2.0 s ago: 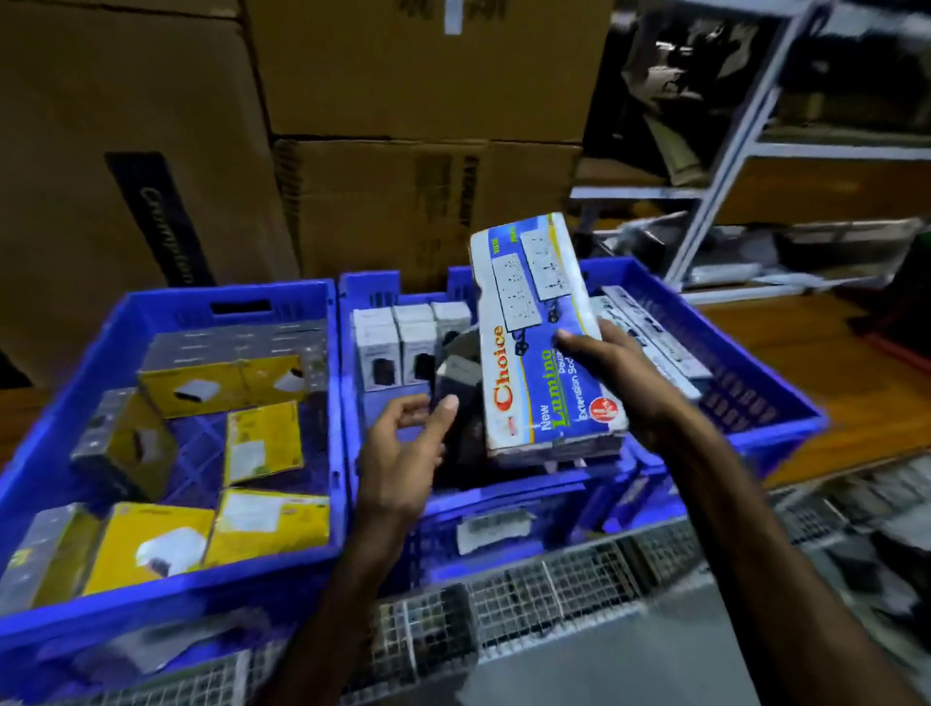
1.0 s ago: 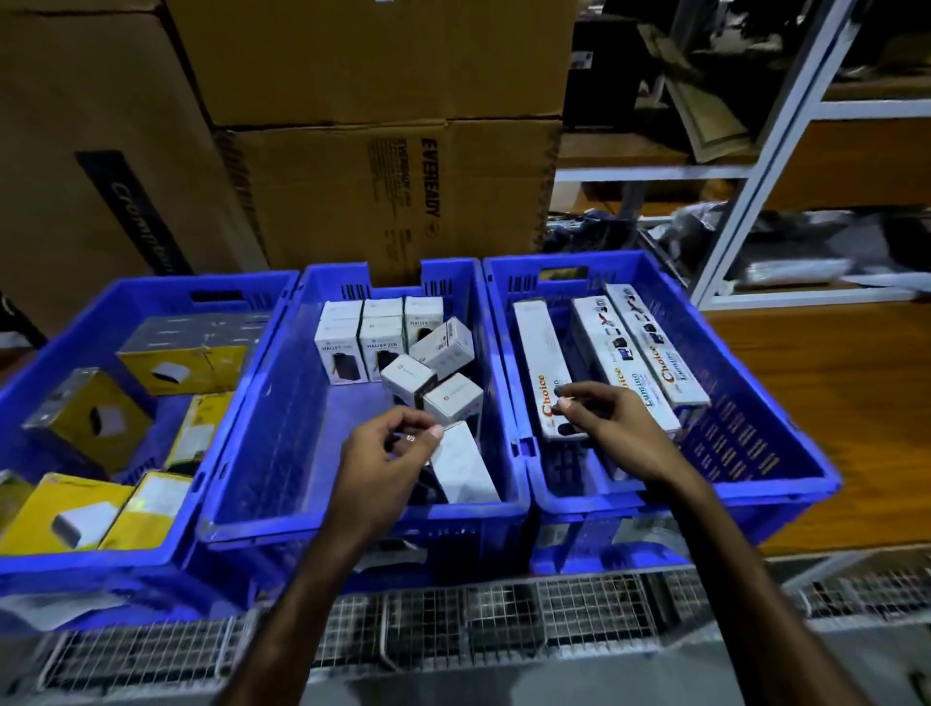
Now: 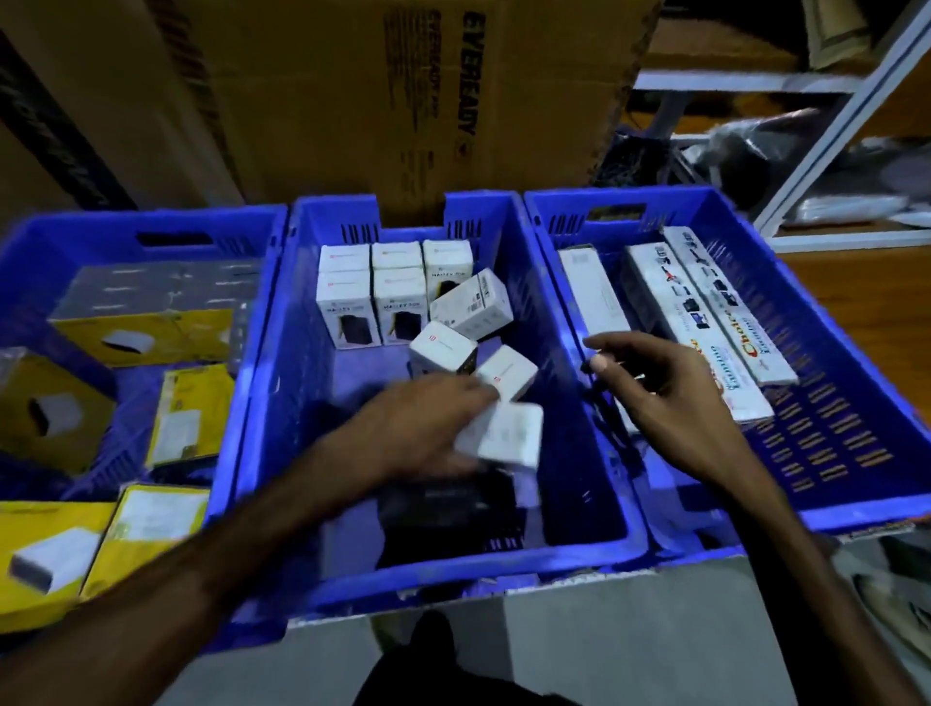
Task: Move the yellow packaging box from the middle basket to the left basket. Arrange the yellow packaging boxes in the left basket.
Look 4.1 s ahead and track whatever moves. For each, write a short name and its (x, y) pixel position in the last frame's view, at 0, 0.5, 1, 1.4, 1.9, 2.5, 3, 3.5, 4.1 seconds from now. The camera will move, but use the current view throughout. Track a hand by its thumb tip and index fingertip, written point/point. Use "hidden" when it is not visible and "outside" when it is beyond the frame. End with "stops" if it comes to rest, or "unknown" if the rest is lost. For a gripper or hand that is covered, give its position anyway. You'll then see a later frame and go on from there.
small white charger box: (502, 434) (365, 369) (391, 410) stops
yellow and grey Lapcare box: hidden (446, 487) (421, 470) (422, 376) (160, 381) (86, 395) (53, 410) (53, 410) (66, 440)
yellow and grey Lapcare box: (240, 335) (240, 335) (240, 335) (240, 335) (240, 335) (240, 335) (240, 335) (240, 335) (222, 347)
left hand: (481, 461)/(490, 401) (444, 465)/(425, 413) (389, 459)/(397, 421) (356, 386)/(365, 374) (122, 451)/(116, 451) (21, 423)/outside outside outside (105, 427)/(89, 388)
right hand: (596, 362)/(583, 350) (503, 393)/(499, 372) (474, 400)/(470, 394) (466, 320)/(454, 318) (343, 354)/(336, 344) (284, 425)/(279, 418) (70, 484)/(71, 471) (143, 411)/(146, 409) (201, 341)/(206, 289)

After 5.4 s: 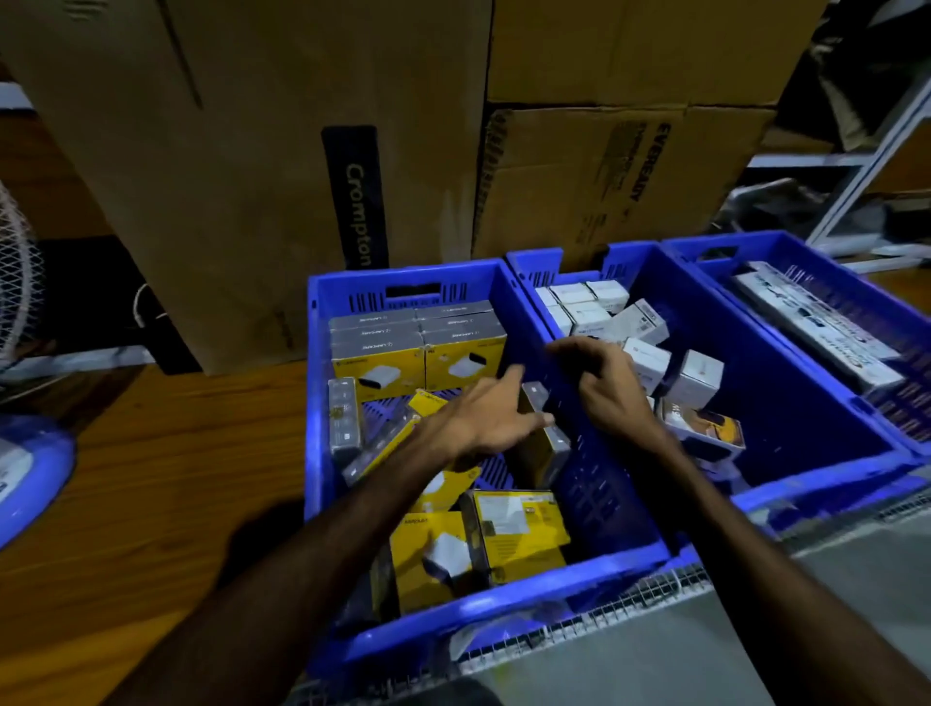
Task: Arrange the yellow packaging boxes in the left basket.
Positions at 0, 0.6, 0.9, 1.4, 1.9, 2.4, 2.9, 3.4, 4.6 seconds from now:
yellow and grey Lapcare box: (540, 434) (531, 410) (503, 344) (501, 331) (486, 340) (473, 346) (468, 360) (479, 364) (480, 362)
left hand: (558, 417)/(530, 374) (553, 436)/(517, 349) (501, 340)/(488, 327) (478, 304)/(473, 319) (476, 349)/(462, 315) (457, 369)/(436, 343) (437, 375)/(449, 346) (457, 367)/(457, 340) (429, 398)/(415, 390)
right hand: (599, 389)/(551, 351) (597, 363)/(570, 356) (553, 362)/(554, 333) (543, 340)/(549, 310) (529, 332)/(528, 295) (531, 337)/(533, 305) (534, 330)/(535, 307) (562, 334)/(561, 322) (554, 331)/(552, 318)

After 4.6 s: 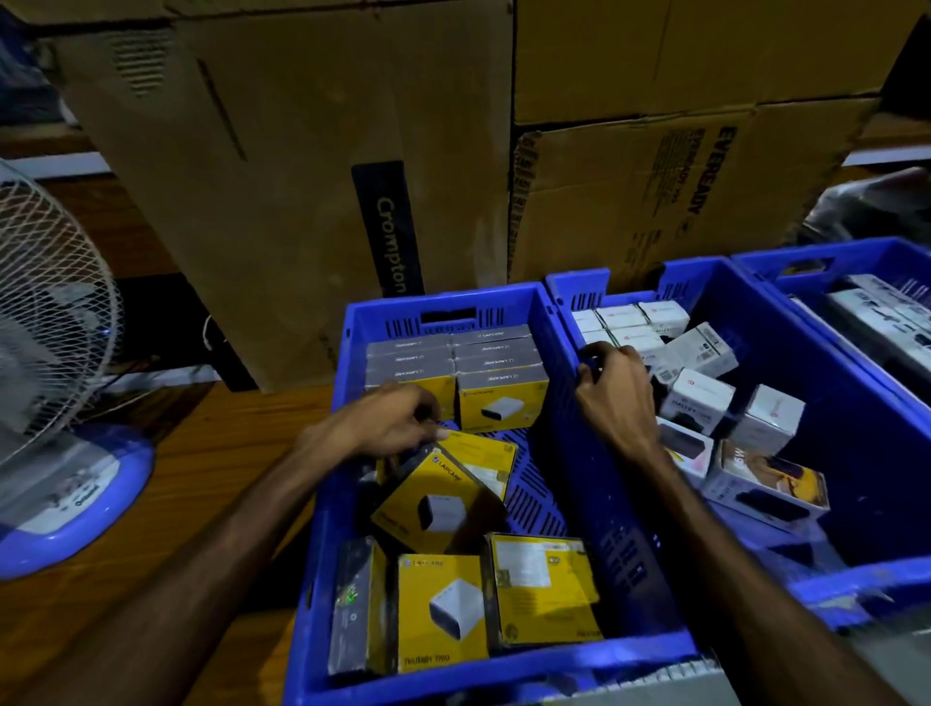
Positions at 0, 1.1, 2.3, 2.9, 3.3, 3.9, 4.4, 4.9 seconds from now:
yellow and grey Lapcare box: (439, 505) (460, 407) (425, 397) (425, 411) stops
yellow and grey Lapcare box: (482, 461) (482, 461) (482, 461) (482, 461) (482, 461) (483, 478) (476, 388) (495, 350)
left hand: (446, 434)/(436, 424) (438, 418)/(428, 380) (420, 400)/(398, 376) (405, 403)/(407, 395) (419, 427)/(420, 408) (484, 505)/(499, 433) (464, 413)/(487, 362) (472, 331)/(489, 343)
right hand: (585, 365)/(585, 350) (502, 405)/(512, 379) (542, 372)/(537, 353) (544, 369)/(536, 355) (546, 368)/(539, 357) (557, 368)/(548, 364) (539, 364)/(529, 344) (534, 384)/(531, 345)

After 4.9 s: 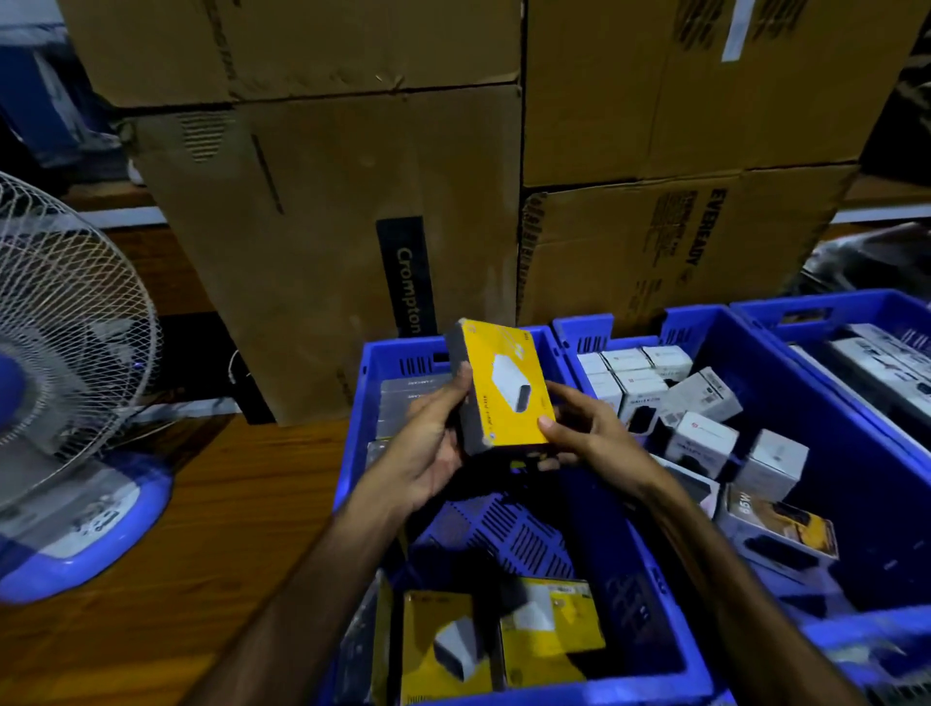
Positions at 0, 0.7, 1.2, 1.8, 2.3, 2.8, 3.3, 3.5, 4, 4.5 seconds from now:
yellow and grey Lapcare box: (502, 387) (510, 437) (528, 439) (522, 448) stops
yellow and grey Lapcare box: (399, 500) (399, 500) (399, 500) (399, 500) (392, 482) (386, 466) (426, 494) (424, 505) (382, 470) (392, 453)
left hand: (482, 371)/(497, 382) (499, 443)/(496, 403) (530, 442)/(525, 409) (527, 459)/(519, 432) (446, 448)/(423, 412) (413, 507)/(385, 493) (408, 471)/(391, 416) (430, 473)/(404, 397) (432, 487)/(403, 418) (403, 462)/(385, 419)
right hand: (539, 422)/(537, 385) (587, 426)/(588, 383) (590, 423)/(605, 387) (588, 421)/(603, 392) (588, 422)/(599, 392) (531, 505)/(523, 487) (510, 480)/(496, 445) (484, 485)/(489, 397) (511, 480)/(510, 450) (525, 463)/(527, 415)

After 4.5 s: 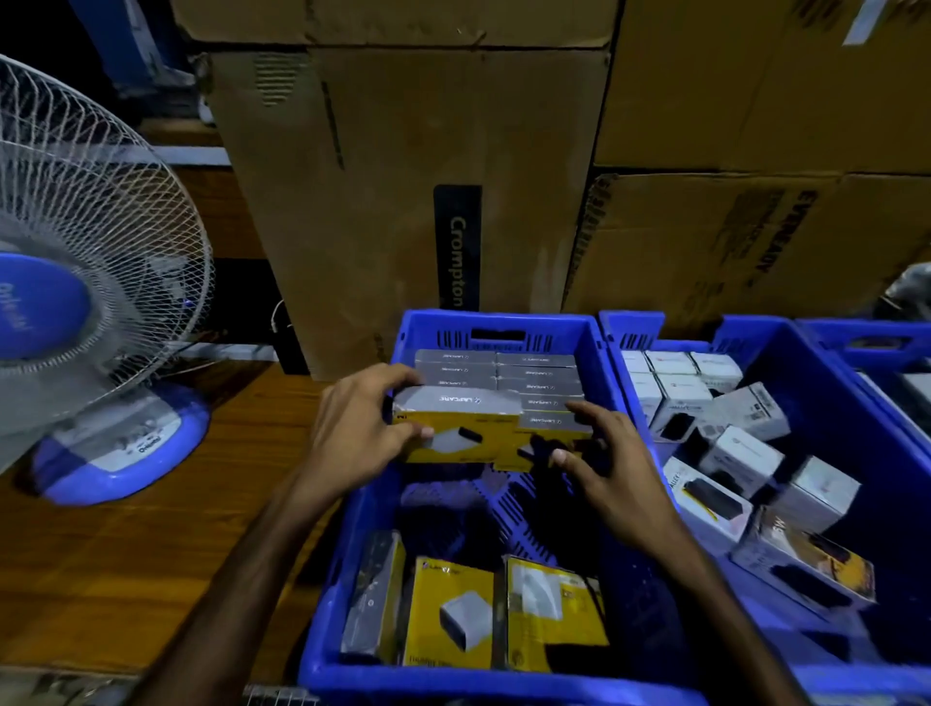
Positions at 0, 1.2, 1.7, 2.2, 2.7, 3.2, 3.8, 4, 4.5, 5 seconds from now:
yellow and grey Lapcare box: (554, 616) (554, 616) (554, 616) (554, 616) (558, 620) (544, 505) (528, 437) (534, 432) (544, 458) (554, 445)
left hand: (434, 432)/(421, 387) (424, 398)/(422, 389) (445, 439)/(433, 429) (490, 463)/(475, 459) (541, 583)/(529, 576) (501, 504)/(509, 451) (534, 418)/(501, 409) (551, 440)/(517, 408) (540, 467)/(547, 423) (556, 445)/(559, 415)
right hand: (555, 452)/(564, 404) (610, 446)/(603, 438) (615, 444)/(609, 437) (621, 446)/(614, 441) (621, 446)/(614, 441) (591, 515)/(585, 452) (561, 512)/(585, 488) (530, 536)/(556, 502) (633, 508)/(678, 450) (633, 508)/(637, 469)

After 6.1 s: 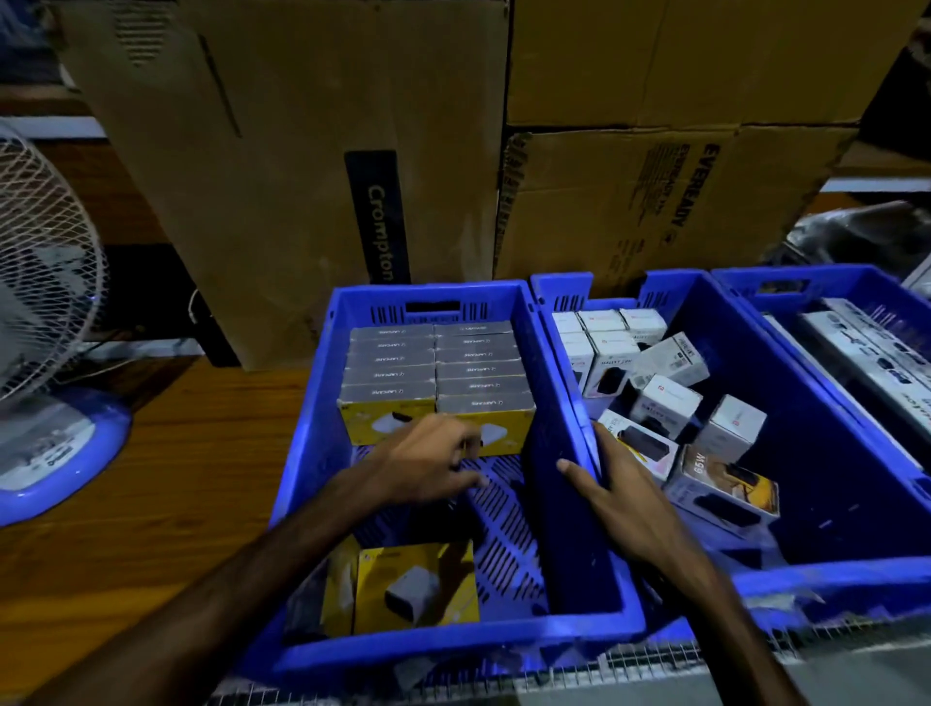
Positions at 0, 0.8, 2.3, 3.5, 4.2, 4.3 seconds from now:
yellow and grey Lapcare box: (416, 588) (419, 589) (373, 403) (362, 436) stops
yellow and grey Lapcare box: (329, 592) (329, 592) (329, 592) (329, 592) (346, 571) (353, 554)
left hand: (490, 481)/(467, 459) (397, 598)/(403, 554) (335, 479)/(285, 404) (307, 450)/(301, 415) stops
right hand: (562, 460)/(568, 428) (507, 483)/(510, 461) (416, 401)/(430, 362) (362, 496)/(362, 421) (350, 576)/(344, 527) (361, 551)/(362, 512)

